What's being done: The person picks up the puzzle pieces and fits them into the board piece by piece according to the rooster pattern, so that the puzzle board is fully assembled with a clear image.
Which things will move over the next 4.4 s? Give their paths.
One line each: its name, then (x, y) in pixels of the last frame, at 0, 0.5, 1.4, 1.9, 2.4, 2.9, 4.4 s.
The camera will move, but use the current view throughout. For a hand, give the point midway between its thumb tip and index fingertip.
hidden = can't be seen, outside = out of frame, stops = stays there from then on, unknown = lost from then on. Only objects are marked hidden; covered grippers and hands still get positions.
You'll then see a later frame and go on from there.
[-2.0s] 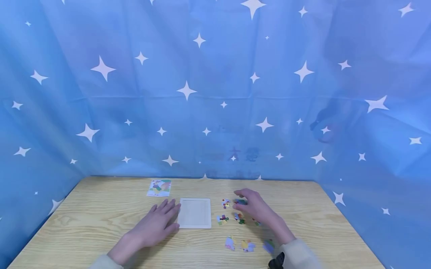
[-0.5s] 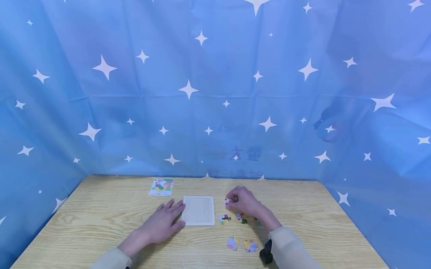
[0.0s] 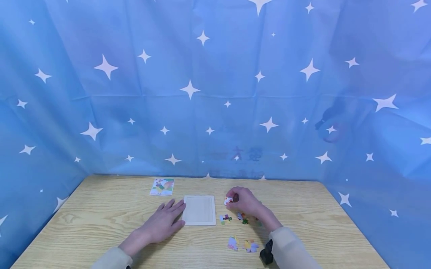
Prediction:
puzzle piece with rooster head: (228, 201) (226, 202) (203, 200) (193, 201) stops
right hand: (231, 203) (230, 201) (208, 200) (198, 200) (195, 199) (196, 201) (194, 204)

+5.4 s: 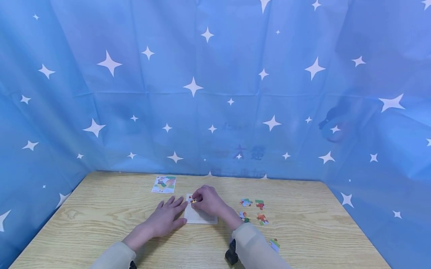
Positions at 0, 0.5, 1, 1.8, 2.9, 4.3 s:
light blue and green puzzle piece: (246, 203) (246, 203) (246, 203) (245, 201) (245, 201) (224, 193)
right hand: (197, 203) (197, 203) (207, 197) (251, 198) (249, 203) (228, 195)

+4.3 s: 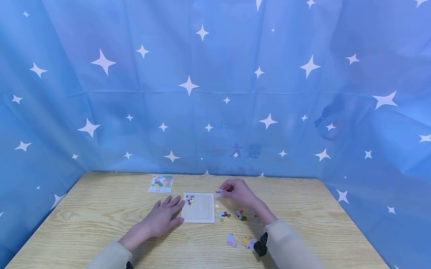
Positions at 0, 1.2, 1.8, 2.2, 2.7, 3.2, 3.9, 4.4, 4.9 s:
light blue and green puzzle piece: (221, 192) (199, 197) stops
right hand: (225, 194) (203, 197) stops

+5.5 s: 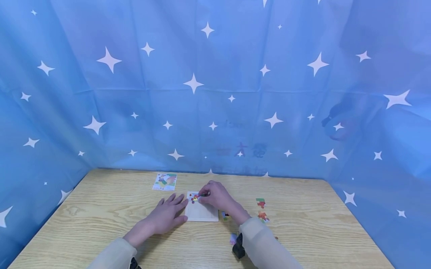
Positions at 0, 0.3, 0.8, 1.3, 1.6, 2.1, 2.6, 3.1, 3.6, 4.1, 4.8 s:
green and red puzzle piece: (261, 203) (261, 203) (261, 203) (261, 203) (261, 202) (261, 202) (261, 201) (261, 201) (246, 199) (229, 196) (212, 197)
right hand: (203, 199) (204, 198) (227, 194) (258, 197) (264, 201) (266, 203) (267, 203) (267, 201) (252, 198) (234, 194) (217, 196)

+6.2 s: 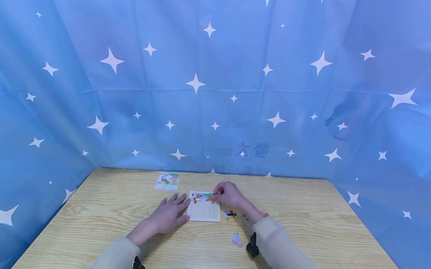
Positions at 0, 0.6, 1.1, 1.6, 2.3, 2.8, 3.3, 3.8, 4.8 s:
puzzle piece with dark rooster chest: (230, 214) (230, 214) (230, 214) (230, 214) (230, 214) (229, 214) (229, 214) (230, 215) (216, 209)
right hand: (219, 197) (216, 197) (215, 200) (216, 199) (235, 198) (237, 213) (236, 216) (237, 217) (224, 209)

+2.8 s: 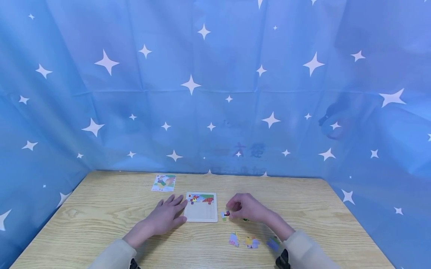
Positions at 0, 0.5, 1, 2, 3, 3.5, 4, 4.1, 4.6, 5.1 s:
puzzle piece with dark rooster chest: (226, 214) (225, 215) (226, 215) (213, 209) (193, 204) stops
right hand: (233, 213) (232, 216) (234, 217) (221, 209) (201, 205) (199, 205) stops

